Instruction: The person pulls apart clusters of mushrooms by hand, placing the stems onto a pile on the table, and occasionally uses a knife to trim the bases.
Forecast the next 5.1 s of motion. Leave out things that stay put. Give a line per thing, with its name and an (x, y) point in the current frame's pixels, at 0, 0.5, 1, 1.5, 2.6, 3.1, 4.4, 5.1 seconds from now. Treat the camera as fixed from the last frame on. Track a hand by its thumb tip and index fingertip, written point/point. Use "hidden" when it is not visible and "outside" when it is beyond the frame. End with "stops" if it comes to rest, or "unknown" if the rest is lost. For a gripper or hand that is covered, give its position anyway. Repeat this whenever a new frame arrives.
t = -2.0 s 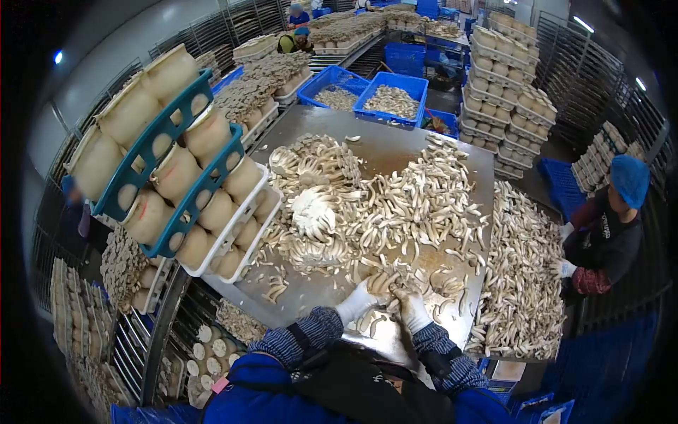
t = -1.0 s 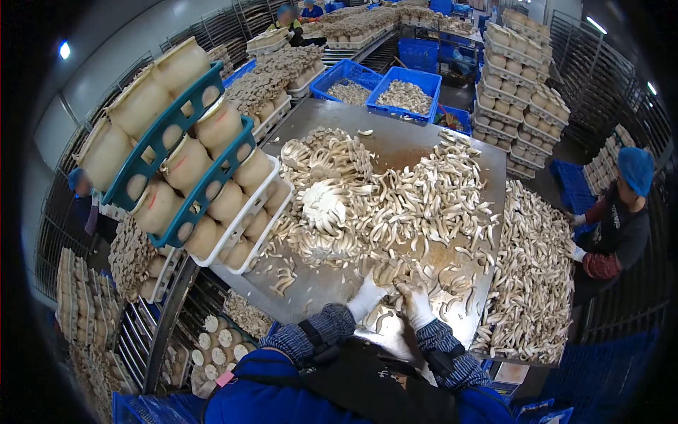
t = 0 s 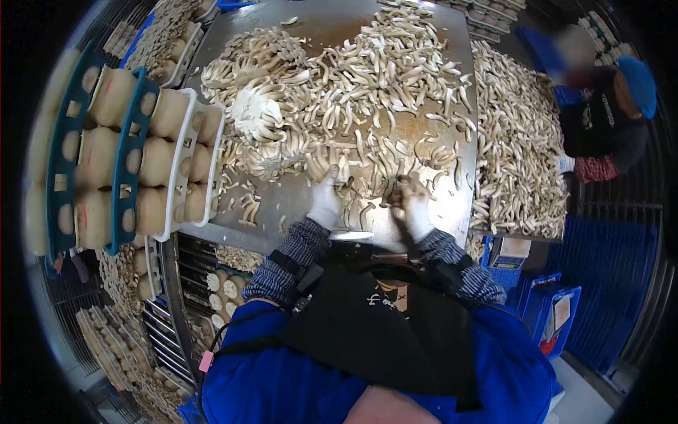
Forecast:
small mushroom cluster: (331, 164) (357, 174) (350, 161) (349, 153) (349, 155) (357, 148) (347, 112) hidden
left hand: (338, 168)/(338, 163) (365, 183)/(363, 168) (353, 178)/(348, 158) (352, 164)/(348, 152) (351, 166)/(346, 146) (363, 160)/(360, 150) (352, 120)/(348, 111) (281, 117)/(270, 91)
right hand: (401, 186)/(400, 180) (449, 224)/(454, 218) (378, 175)/(380, 168) (382, 157)/(382, 156) (392, 153)/(393, 151) (380, 153)/(378, 154) (443, 152)/(448, 145) (420, 141)/(425, 136)

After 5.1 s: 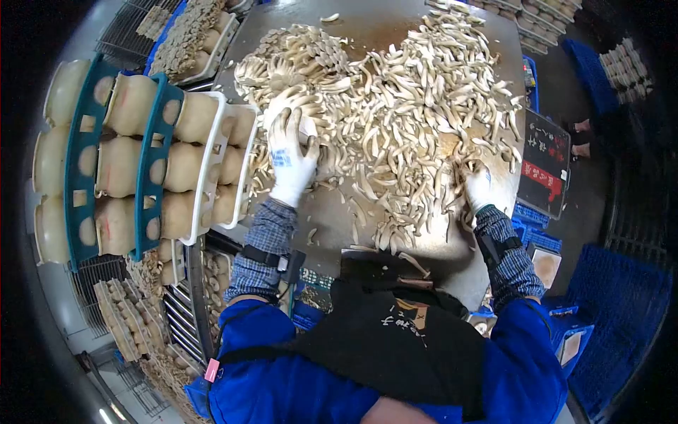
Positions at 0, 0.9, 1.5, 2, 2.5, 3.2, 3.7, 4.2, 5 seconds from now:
mushroom cluster with white base: (293, 119) (295, 112) (251, 118) (400, 163) (352, 151) hidden hidden hidden hidden
small mushroom clump: hidden hidden hidden hidden (256, 126) (260, 133) (356, 186) (365, 181) hidden
left hand: (316, 141)/(304, 112) (308, 144)/(314, 107) (250, 133)/(253, 130) (404, 188)/(408, 175) (357, 172)/(350, 143) (278, 144)/(269, 128) (355, 186)/(357, 174) (370, 195)/(370, 179) (346, 189)/(344, 180)
right hand: (463, 170)/(469, 164) (502, 258)/(500, 255) (464, 233)/(475, 218) (411, 183)/(407, 176) (424, 159)/(421, 156) (392, 197)/(400, 185) (362, 185)/(367, 176) (388, 191)/(389, 184) (384, 165)/(393, 145)

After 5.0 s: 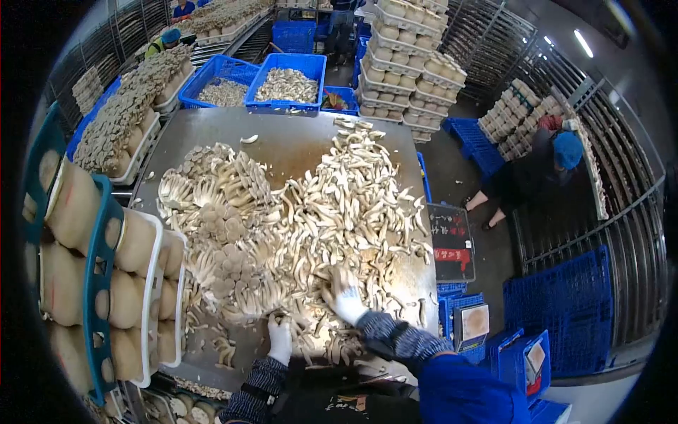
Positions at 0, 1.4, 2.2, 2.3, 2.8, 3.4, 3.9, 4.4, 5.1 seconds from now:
large long-stemmed mushroom cluster: (254, 297) (255, 296) (283, 307) (283, 307) (283, 307) (283, 307) (283, 307) (283, 307) (300, 298)
left hand: (292, 319)/(287, 310) (251, 318)/(224, 309) (300, 328)/(289, 313) (315, 328)/(300, 312) (341, 337)/(338, 318) (335, 318)/(334, 308) (320, 321)/(312, 298) (320, 313)/(316, 303) (303, 302)/(306, 271)
right hand: (325, 291)/(330, 272) (280, 302)/(287, 282) (312, 332)/(321, 313) (313, 342)/(317, 321) (347, 329)/(349, 313) (382, 296)/(381, 305) (400, 295)/(397, 299) (376, 322)/(383, 323) (417, 344)/(419, 335)

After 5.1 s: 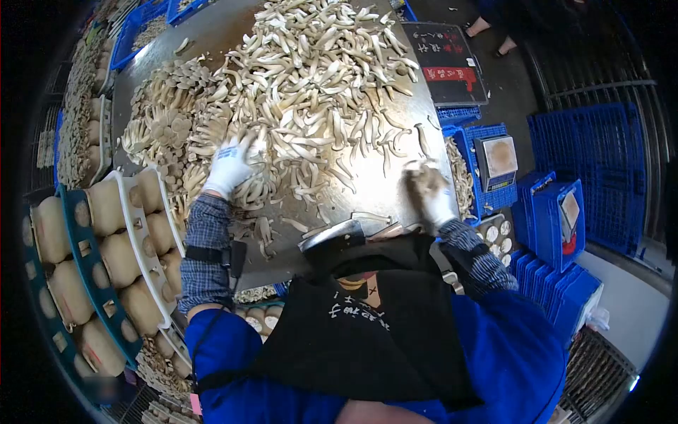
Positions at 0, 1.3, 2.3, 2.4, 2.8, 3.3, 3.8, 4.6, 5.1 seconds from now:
steel cleaver: (335, 233) (325, 234) (326, 204) (330, 198) (336, 200) (341, 214) (345, 227) (336, 225) (326, 212)
large long-stemmed mushroom cluster: (254, 161) (253, 222) (326, 242) (328, 237) (323, 219) (328, 235) (330, 235) (330, 232) (317, 234)
left hand: (262, 164)/(254, 129) (249, 218)/(234, 192) (313, 261)/(288, 234) (319, 261)/(294, 235) (304, 235)/(282, 209) (331, 248)/(309, 230) (330, 243)/(312, 233) (334, 244)/(316, 231) (300, 249)/(284, 229)
right hand: (418, 182)/(420, 170) (358, 229)/(344, 212) (361, 235)/(360, 224) (364, 232)/(361, 219) (377, 232)/(368, 215) (392, 241)/(385, 226) (387, 251)/(385, 238) (377, 247)/(376, 235) (366, 237)/(361, 217)

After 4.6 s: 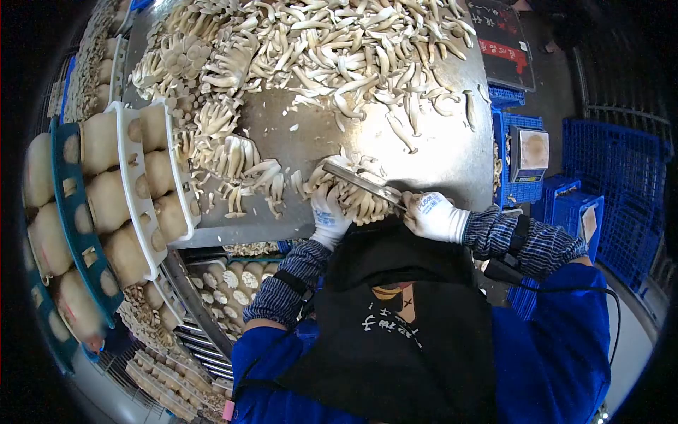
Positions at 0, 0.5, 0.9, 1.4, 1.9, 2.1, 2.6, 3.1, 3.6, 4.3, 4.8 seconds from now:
steel cleaver: (362, 183) (355, 167) (440, 191) (428, 185) (392, 182) (411, 202) (407, 202) (403, 202) (426, 200) stops
trimmed mushroom clump: hidden hidden hidden hidden hidden hidden hidden (309, 180) (298, 172) (277, 125) (278, 144)
mushroom base trimmings: hidden hidden hidden (375, 146) (257, 187) (266, 255) (255, 359) hidden hidden hidden hidden
left hand: (355, 205)/(338, 186) (316, 204)/(301, 179) (364, 171)/(367, 135) (370, 161)/(375, 143) (269, 185)/(266, 174) (263, 253)/(263, 244) (257, 360)/(255, 361) (272, 294)/(269, 289) (304, 192)/(292, 172) (267, 131)/(272, 114) (256, 150)/(260, 133)
right hand: (407, 216)/(408, 202) (398, 202)/(395, 178) (472, 228)/(475, 203) (462, 208)/(459, 184) (388, 183)/(382, 159) (369, 172)/(365, 150) (377, 138)/(377, 114) (355, 169)/(349, 145) (320, 169)/(292, 156) (303, 141)/(306, 112) (340, 135)/(335, 116)

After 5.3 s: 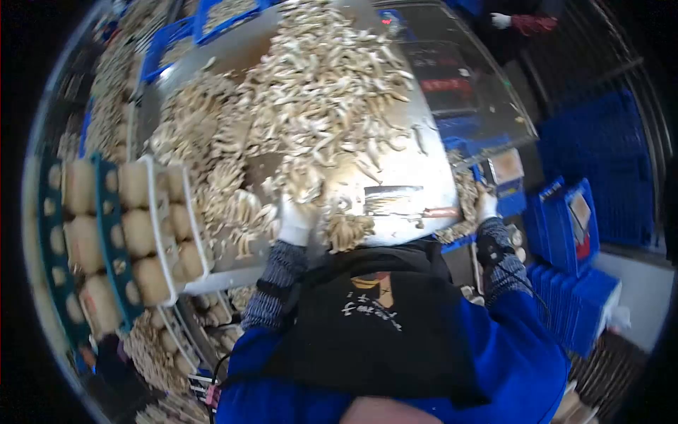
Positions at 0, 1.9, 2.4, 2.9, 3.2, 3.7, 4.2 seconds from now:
trimmed mushroom clump: (302, 182) (299, 161) (293, 163) (289, 161) (307, 163) (305, 170) (298, 170)
left hand: (287, 183)/(303, 172) (310, 168)/(300, 153) (302, 170)/(301, 156) (301, 167)/(301, 158) (323, 172)/(317, 161) (307, 175)/(304, 165) (304, 175)/(294, 166)
right hand: (474, 186)/(474, 185) (323, 161)/(320, 150) (327, 162)/(325, 142) (334, 145)/(328, 140) (314, 155)/(315, 139) (322, 156)/(317, 156) (324, 159)/(317, 156)

